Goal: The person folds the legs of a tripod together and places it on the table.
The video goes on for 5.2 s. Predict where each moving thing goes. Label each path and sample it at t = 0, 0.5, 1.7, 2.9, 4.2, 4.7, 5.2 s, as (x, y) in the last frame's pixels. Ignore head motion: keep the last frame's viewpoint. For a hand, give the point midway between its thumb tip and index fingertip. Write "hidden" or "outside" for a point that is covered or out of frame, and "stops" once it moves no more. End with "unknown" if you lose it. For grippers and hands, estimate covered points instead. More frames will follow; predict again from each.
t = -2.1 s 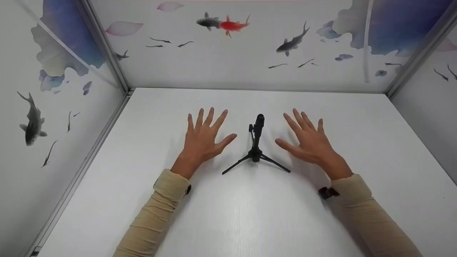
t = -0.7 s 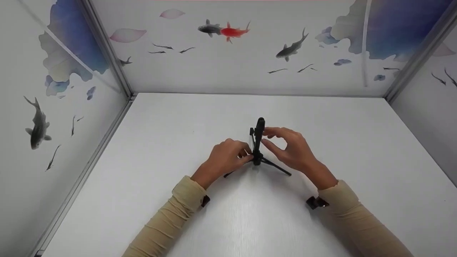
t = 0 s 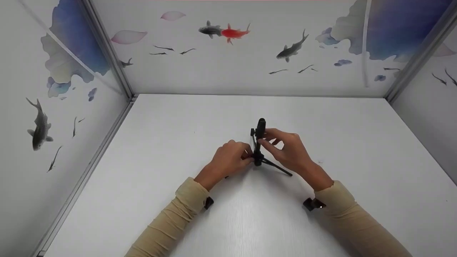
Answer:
left hand: (257, 159) (257, 159) (257, 157) (257, 155) (259, 152) stops

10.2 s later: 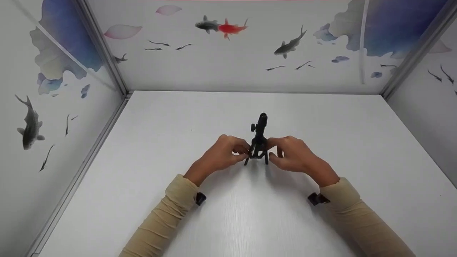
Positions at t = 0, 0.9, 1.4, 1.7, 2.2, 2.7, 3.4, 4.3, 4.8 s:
right hand: (270, 152) (264, 157) (263, 157) (264, 157) (264, 157) (264, 158) (263, 158) (268, 162) (267, 162)

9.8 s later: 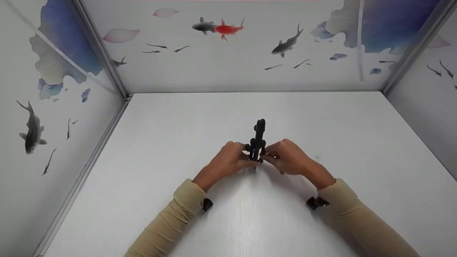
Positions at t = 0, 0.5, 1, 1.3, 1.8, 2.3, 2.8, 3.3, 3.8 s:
black mini tripod: (257, 146) (258, 145) (259, 145) (258, 146) (258, 147) (249, 145) (242, 151) (242, 157) (243, 158)
left hand: (262, 160) (263, 160) (264, 160) (262, 161) (261, 129) (247, 128) (226, 146) (224, 157) (225, 158)

